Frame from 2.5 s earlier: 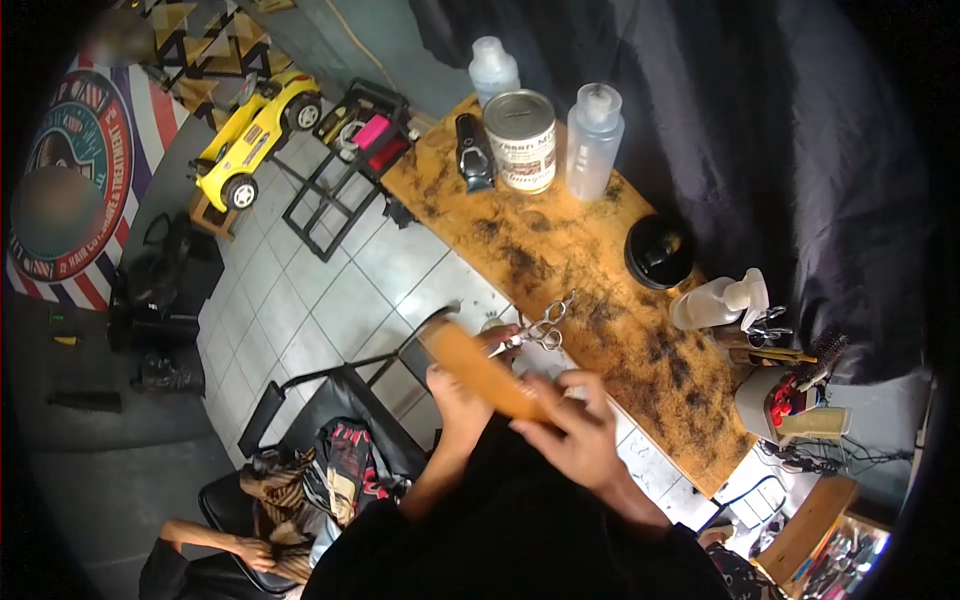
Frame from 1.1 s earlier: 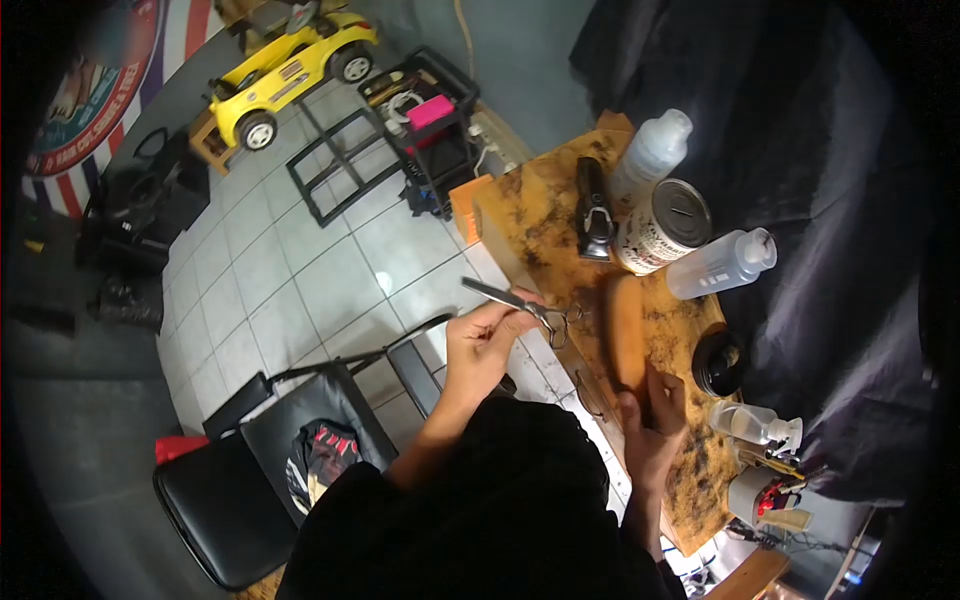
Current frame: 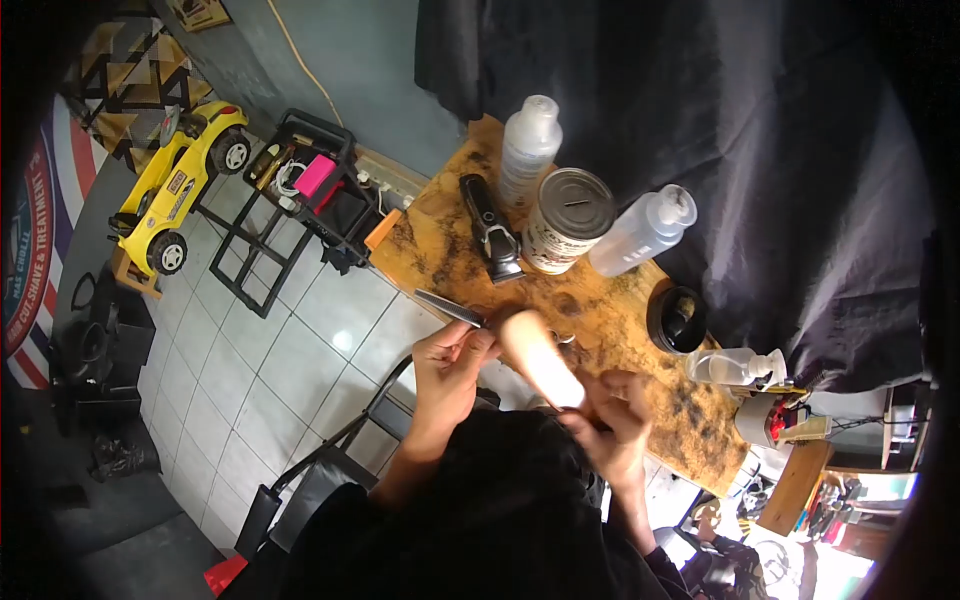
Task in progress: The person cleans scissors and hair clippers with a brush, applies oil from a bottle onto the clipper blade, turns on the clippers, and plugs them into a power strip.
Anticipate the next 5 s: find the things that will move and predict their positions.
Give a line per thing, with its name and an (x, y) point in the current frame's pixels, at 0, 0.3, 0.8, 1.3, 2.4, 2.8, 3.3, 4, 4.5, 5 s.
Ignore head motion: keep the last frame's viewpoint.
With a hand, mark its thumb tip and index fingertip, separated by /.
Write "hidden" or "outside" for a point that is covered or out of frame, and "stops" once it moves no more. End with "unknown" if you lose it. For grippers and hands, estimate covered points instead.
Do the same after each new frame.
silver barber scissors: (473, 318) (496, 332) (572, 396) (603, 423) (605, 424) (585, 393) (593, 397) (615, 420) (596, 409) (589, 399)
wooden brush with brown bristles: (546, 366) (615, 383) (604, 368) (639, 353) (649, 343) (589, 446) (657, 389) (716, 358) (683, 358) (686, 352)
left hand: (483, 335)/(489, 313) (482, 332)/(492, 315) (568, 400)/(576, 388) (603, 427)/(607, 415) (602, 419)/(613, 411) (579, 393)/(589, 380) (586, 400)/(597, 378) (597, 429)/(616, 414) (579, 421)/(596, 406) (575, 409)/(590, 396)
right hand: (558, 423)/(581, 377) (621, 423)/(640, 391) (611, 419)/(631, 377) (635, 412)/(655, 373) (644, 398)/(664, 364) (617, 470)/(623, 433) (622, 441)/(633, 401) (701, 396)/(697, 376) (668, 398)/(694, 373) (677, 392)/(705, 363)

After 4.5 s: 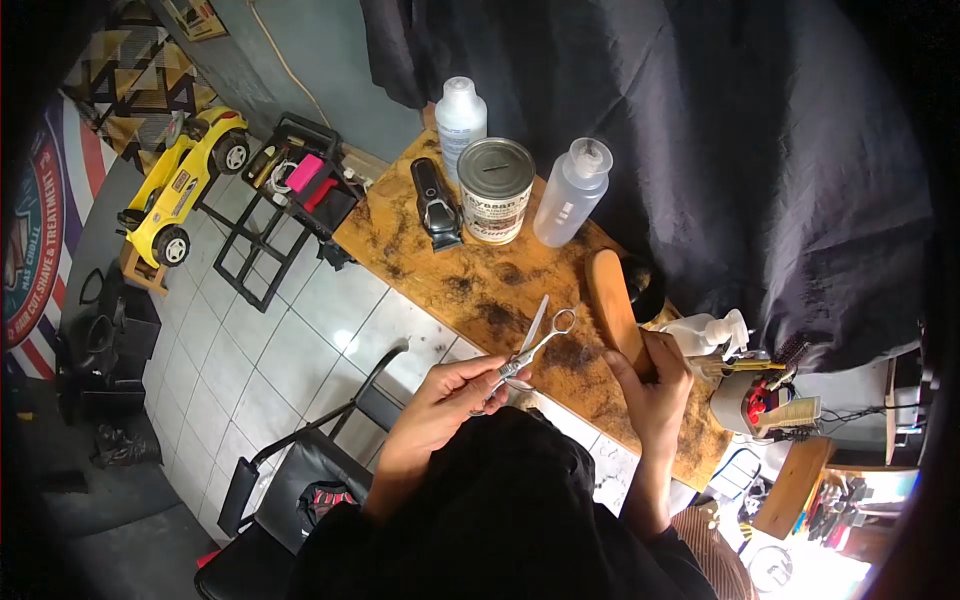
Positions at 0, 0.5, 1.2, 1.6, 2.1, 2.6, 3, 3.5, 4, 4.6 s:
silver barber scissors: (514, 364) (507, 354) (482, 344) (484, 335) (476, 306) (455, 281) (429, 262) (496, 330) (490, 319) (480, 288)
wooden brush with brown bristles: (619, 318) (619, 309) (529, 342) (549, 298) (525, 323) (515, 340) (501, 396) (537, 319) (524, 301) (523, 345)
left hand: (495, 374)/(517, 363) (488, 360)/(510, 352) (465, 350)/(484, 335) (466, 347)/(484, 326) (470, 320)/(480, 294) (456, 308)/(463, 277) (426, 282)/(437, 257) (482, 340)/(493, 319) (466, 339)/(481, 316) (464, 315)/(485, 292)
right hand: (603, 360)/(635, 335) (609, 352)/(644, 322) (535, 393)/(554, 344) (538, 356)/(572, 303) (523, 376)/(548, 323) (516, 388)/(541, 337) (517, 432)/(527, 386) (546, 370)/(566, 321) (536, 351)/(560, 306) (530, 389)/(548, 347)

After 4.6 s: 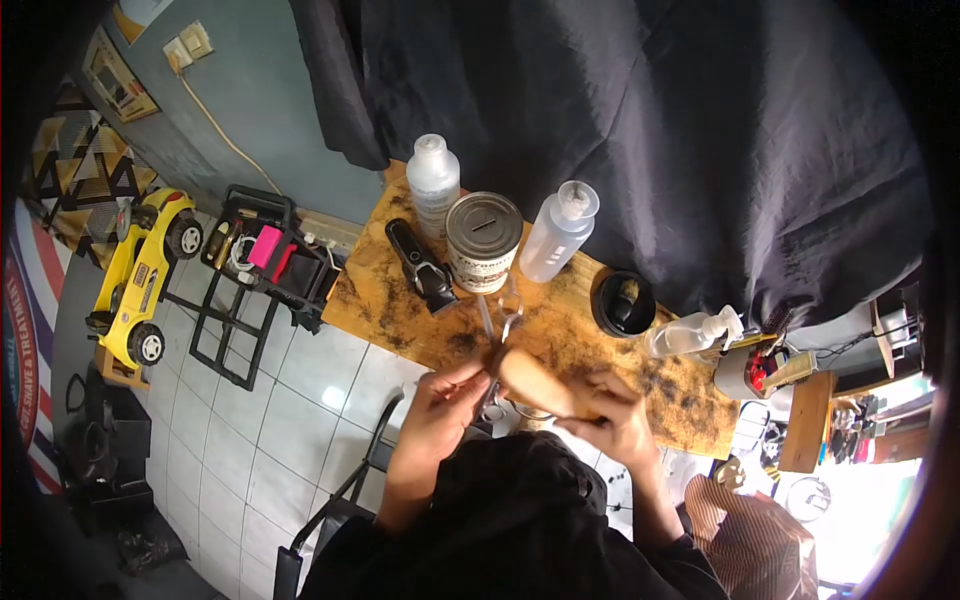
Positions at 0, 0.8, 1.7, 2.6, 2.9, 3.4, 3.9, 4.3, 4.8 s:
silver barber scissors: (497, 348) (463, 350) (523, 345) (552, 370) (551, 396) (546, 390) (550, 380) (544, 376) (532, 374)
wooden brush with brown bristles: (547, 388) (524, 399) (558, 446) (582, 403) (623, 331) (610, 338) (618, 335) (625, 328) (616, 330)
left hand: (489, 378)/(501, 350) (450, 379)/(465, 351) (519, 366)/(526, 331) (550, 410)/(551, 392) (557, 423)/(556, 390) (551, 410)/(546, 376) (555, 400)/(554, 370) (533, 385)/(546, 377) (527, 396)/(527, 365)
right hand: (563, 426)/(571, 386) (535, 434)/(547, 389) (579, 467)/(580, 434) (600, 438)/(605, 394) (624, 379)/(647, 336) (621, 385)/(633, 350) (633, 382)/(649, 349) (628, 373)/(647, 341) (620, 373)/(639, 341)

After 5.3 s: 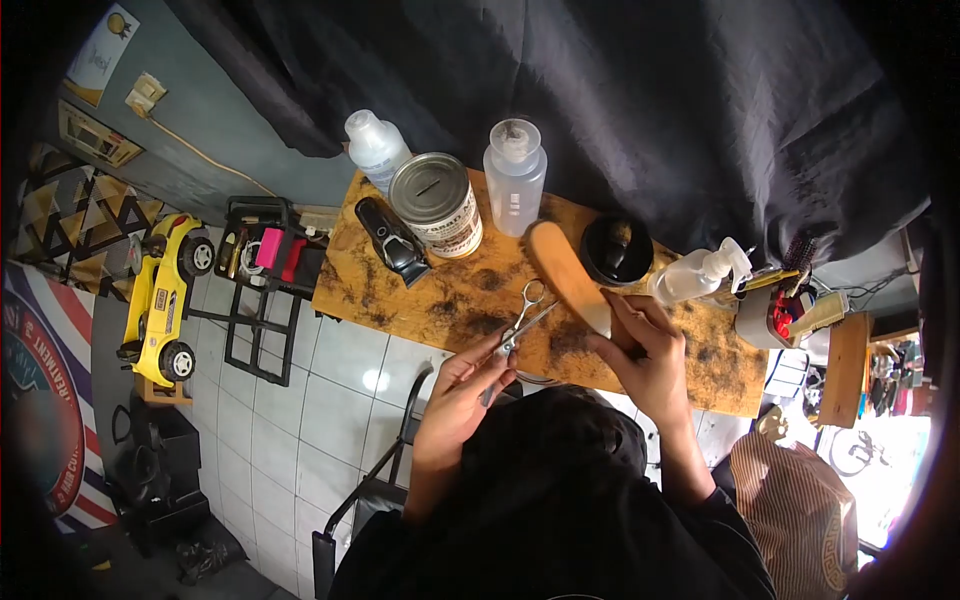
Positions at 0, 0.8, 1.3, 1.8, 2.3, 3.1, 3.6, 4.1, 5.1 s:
silver barber scissors: (509, 340) (477, 357) (408, 309) (429, 324) (472, 307) (522, 335) (528, 327) (540, 326) (523, 359)
wooden brush with brown bristles: (574, 283) (507, 341) (481, 354) (498, 333) (491, 344) (583, 306) (578, 329) stops
left hand: (500, 361)/(505, 331) (462, 361)/(476, 339) (441, 349)/(437, 324) (465, 339)/(454, 332) (452, 335)/(445, 339) (515, 339)/(507, 339) (531, 333)/(513, 338) (547, 346)/(532, 304) (378, 324)/(456, 272)
right hand: (593, 346)/(608, 299) (544, 387)/(547, 336) (527, 397)/(527, 345) (535, 385)/(544, 331) (524, 394)/(541, 343) (585, 359)/(581, 324) (532, 389)/(538, 358) (543, 379)/(542, 335) (555, 365)/(560, 332)

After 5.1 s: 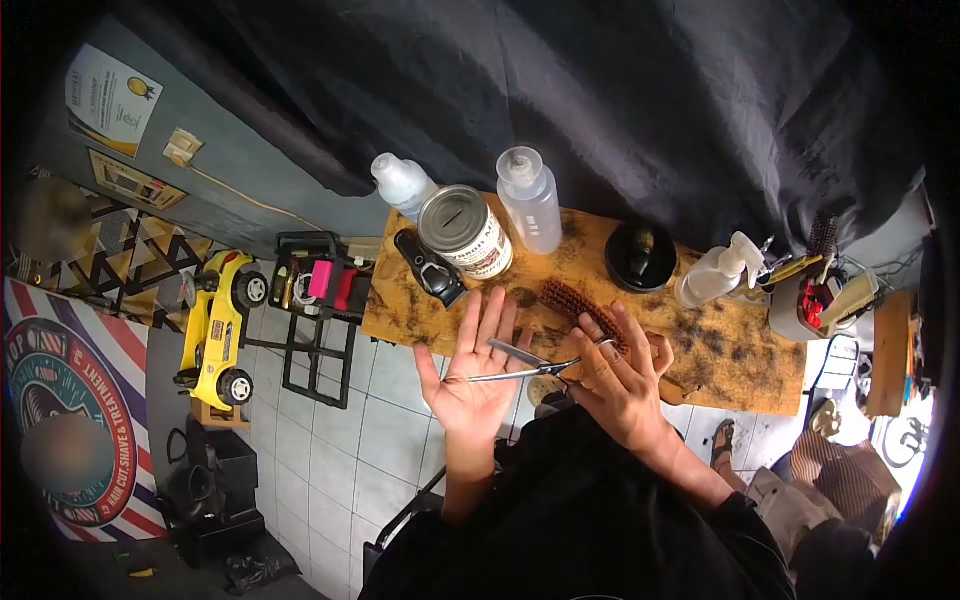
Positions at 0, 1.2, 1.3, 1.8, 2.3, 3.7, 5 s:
silver barber scissors: (546, 369) (525, 447) (542, 436) (551, 420) (589, 350) (571, 428) (596, 413)
right hand: (578, 373)/(579, 341) (563, 523)/(515, 500) (587, 515)/(535, 496) (552, 510)/(521, 464) (600, 355)/(602, 296) (581, 504)/(562, 479) (641, 482)/(556, 450)

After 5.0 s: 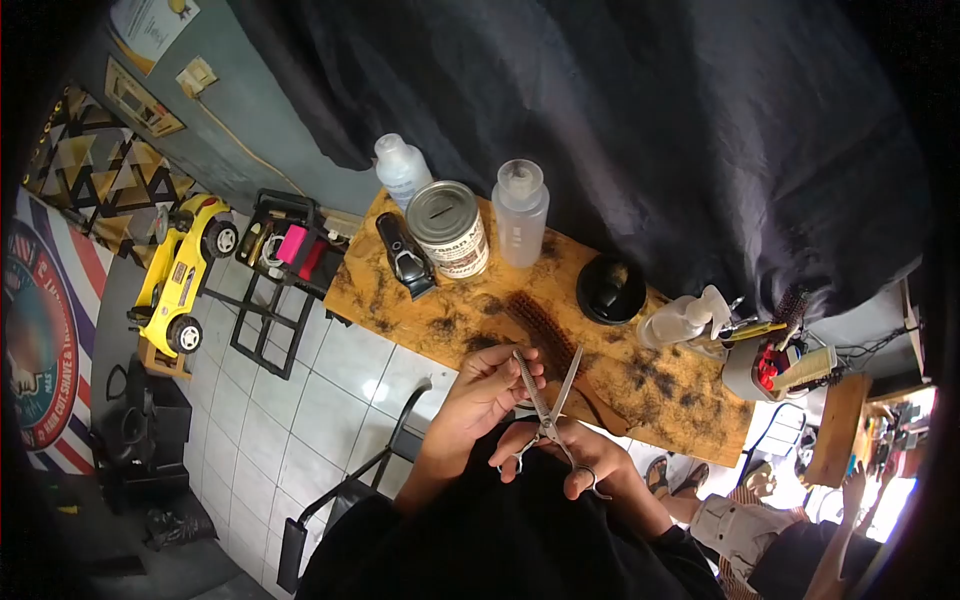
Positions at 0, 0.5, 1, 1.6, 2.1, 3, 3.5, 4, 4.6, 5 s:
silver barber scissors: (547, 426) (571, 409) (627, 411) (780, 342) (774, 326) (735, 319) hidden hidden hidden hidden
wooden brush with brown bristles: (559, 354) (559, 354) (559, 354) (559, 354) (559, 354) (559, 354) (557, 346) (468, 324) (379, 244) (362, 256)
left hand: (509, 363)/(528, 351) (587, 408)/(585, 381) (611, 385)/(617, 390) (679, 418)/(681, 416) (665, 414)/(668, 402) (683, 396)/(686, 387) (521, 357)/(529, 351) (400, 317)/(409, 310) (356, 284)/(377, 276) (351, 294)/(377, 294)
right hand: (582, 499)/(502, 456) (546, 440)/(565, 417) (643, 465)/(646, 453) (793, 356)/(802, 341) (793, 338)/(797, 321) (738, 348)/(753, 318) (573, 400)/(591, 375) (514, 366)/(523, 342) (393, 287)/(417, 263) (386, 285)/(404, 254)

